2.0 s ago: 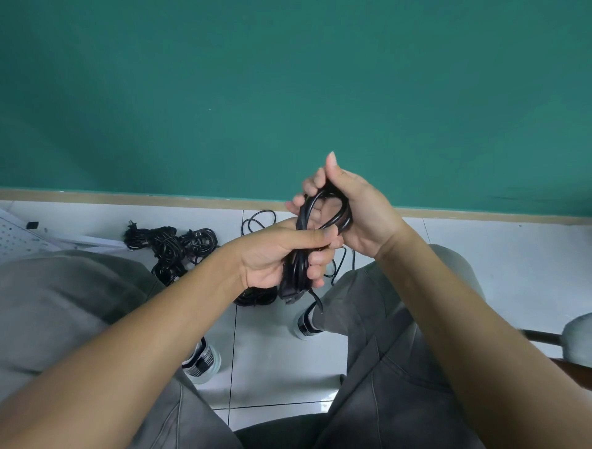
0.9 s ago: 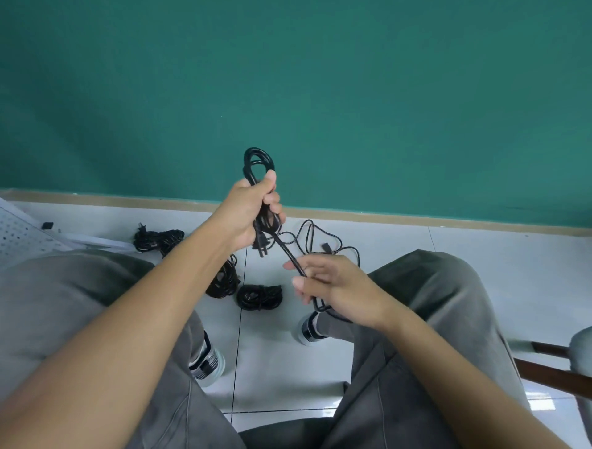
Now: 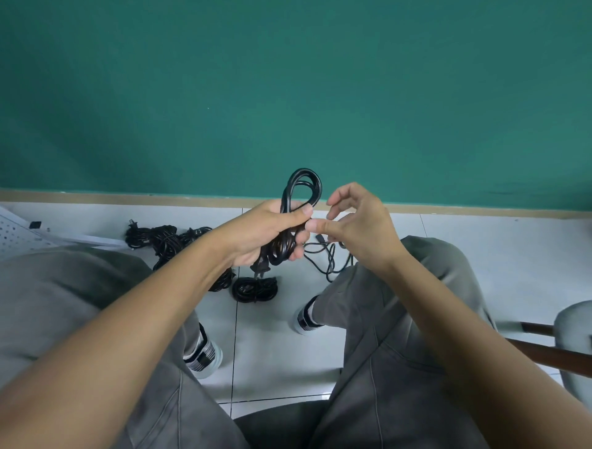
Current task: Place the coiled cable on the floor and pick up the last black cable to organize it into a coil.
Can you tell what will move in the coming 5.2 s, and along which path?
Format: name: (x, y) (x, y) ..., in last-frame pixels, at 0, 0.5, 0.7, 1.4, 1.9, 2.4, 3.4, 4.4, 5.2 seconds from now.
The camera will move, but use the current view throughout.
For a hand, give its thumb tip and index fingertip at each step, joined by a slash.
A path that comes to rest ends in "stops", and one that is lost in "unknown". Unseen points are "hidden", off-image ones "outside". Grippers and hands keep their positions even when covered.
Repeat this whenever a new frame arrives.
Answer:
black extension cable: (291, 218) (301, 216) (303, 216) (303, 213) (259, 187) (294, 213) (302, 219) (247, 183) (286, 217)
left hand: (313, 208)/(306, 224) (322, 212)/(323, 220) (325, 214)/(324, 221) (319, 208)/(317, 228) (272, 171)/(268, 177) (309, 195)/(307, 215) (319, 214)/(322, 213) (251, 166)/(247, 176) (297, 189)/(299, 218)
right hand: (304, 224)/(329, 208) (342, 210)/(338, 209) (344, 193)/(339, 192) (315, 166)/(320, 166) (281, 261)/(273, 262) (302, 228)/(318, 214) (333, 190)/(332, 191) (271, 260)/(271, 252) (279, 219)/(308, 200)

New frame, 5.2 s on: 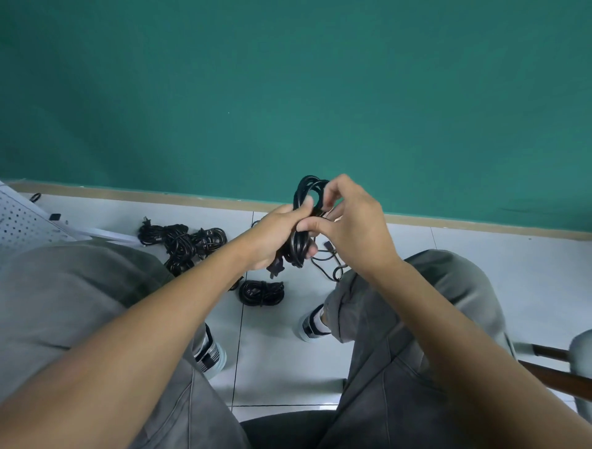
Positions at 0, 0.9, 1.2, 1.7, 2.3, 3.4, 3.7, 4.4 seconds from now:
black extension cable: (302, 222) (312, 218) (310, 215) (260, 184) (310, 219) (312, 221) (281, 194) (307, 210)
left hand: (314, 196)/(315, 224) (332, 218)/(344, 209) (326, 212)/(328, 217) (272, 166)/(268, 178) (330, 192)/(334, 215) (331, 226)/(330, 223) (296, 172)/(293, 182) (325, 179)/(321, 215)
right hand: (296, 224)/(325, 207) (347, 182)/(346, 185) (335, 166)/(328, 178) (288, 246)/(273, 275) (315, 222)/(341, 215) (337, 187)/(346, 190) (313, 216)/(284, 237) (305, 219)/(336, 202)

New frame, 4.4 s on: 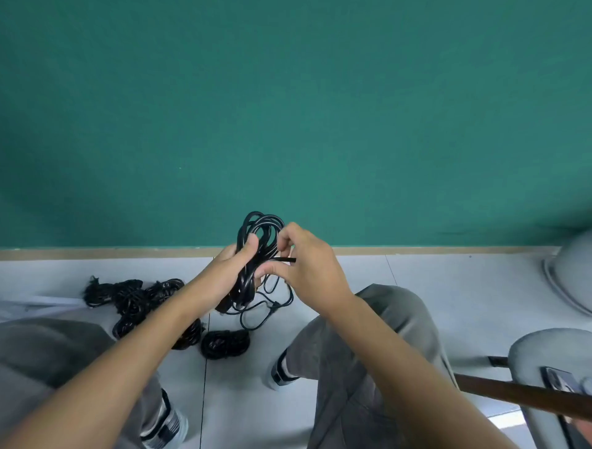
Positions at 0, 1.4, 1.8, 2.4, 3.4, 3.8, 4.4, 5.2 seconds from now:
black extension cable: (253, 261) (237, 241) (216, 233) (239, 242) (235, 246) (262, 270) (226, 241) (236, 255)
left hand: (266, 233)/(268, 264) (260, 229)/(268, 238) (232, 214)/(229, 228) (258, 232)/(245, 250) (260, 250)/(256, 247) (280, 277)/(283, 270) (244, 229)/(241, 244) (251, 239)/(243, 263)
right hand: (253, 269)/(281, 250) (248, 214)/(253, 198) (251, 250)/(228, 268) (257, 272)/(253, 262) (286, 245)/(286, 242) (277, 238)/(283, 238) (273, 243)/(238, 268) (272, 263)/(264, 256)

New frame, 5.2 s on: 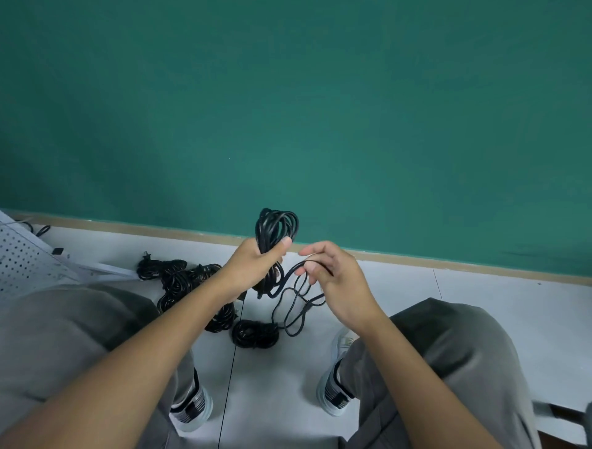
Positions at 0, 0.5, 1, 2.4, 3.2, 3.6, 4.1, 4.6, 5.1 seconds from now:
black extension cable: (273, 252) (284, 258) (288, 261) (292, 268) (291, 274) (290, 269) (241, 234) (291, 268) (271, 249)
left hand: (289, 237)/(279, 260) (306, 267)/(306, 263) (312, 264)/(314, 253) (314, 255)/(313, 269) (312, 280)/(317, 269) (315, 260)/(320, 266) (264, 218)/(250, 235) (308, 246)/(316, 268) (293, 260)/(292, 257)
right hand: (308, 264)/(301, 257) (308, 253)/(313, 255) (317, 249)/(320, 255) (297, 268)/(319, 257) (320, 250)/(316, 245) (320, 239)/(306, 252) (278, 297)/(278, 304) (291, 269)/(314, 261) (326, 268)/(317, 264)

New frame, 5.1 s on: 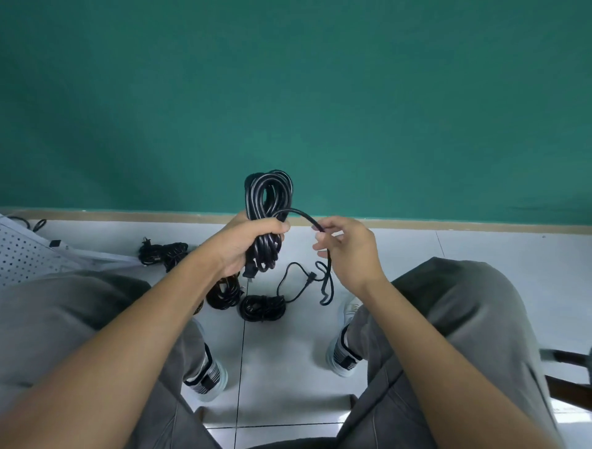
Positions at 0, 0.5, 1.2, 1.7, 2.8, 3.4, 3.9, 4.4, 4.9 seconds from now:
black extension cable: (266, 220) (298, 247) (233, 213) (292, 240) (278, 224) (261, 210) (287, 243) (269, 202) (289, 200)
left hand: (289, 229)/(288, 227) (317, 260)/(325, 243) (257, 193)/(249, 212) (321, 245)/(320, 236) (298, 215)/(301, 226) (285, 215)/(264, 205) (311, 239)/(310, 247) (284, 199)/(302, 197) (312, 203)/(332, 199)
right hand: (324, 235)/(315, 232) (318, 216)/(328, 217) (270, 266)/(278, 288) (298, 238)/(321, 233) (308, 218)/(284, 237) (289, 267)/(278, 257) (297, 242)/(314, 231) (315, 229)/(302, 237) (324, 176)/(329, 181)

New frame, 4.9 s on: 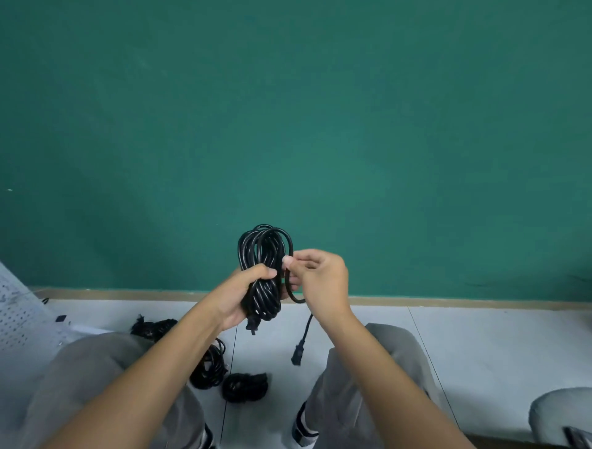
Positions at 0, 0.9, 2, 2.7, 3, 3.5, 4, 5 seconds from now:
black extension cable: (264, 273) (238, 257) (244, 279) (240, 296) (239, 306) (231, 312) (231, 307) (249, 319)
left hand: (277, 274)/(293, 273) (264, 239)/(256, 258) (262, 303)/(278, 293) (268, 287)/(254, 299) (268, 298)/(265, 302) (251, 310)/(266, 309) (256, 288)/(269, 310) (280, 311)/(283, 306)
right hand: (285, 258)/(288, 261) (293, 283)/(285, 279) (269, 199)/(239, 272) (293, 300)/(283, 300) (307, 307)/(281, 315) (293, 324)/(286, 310) (273, 347)/(258, 331) (292, 312)/(286, 324)

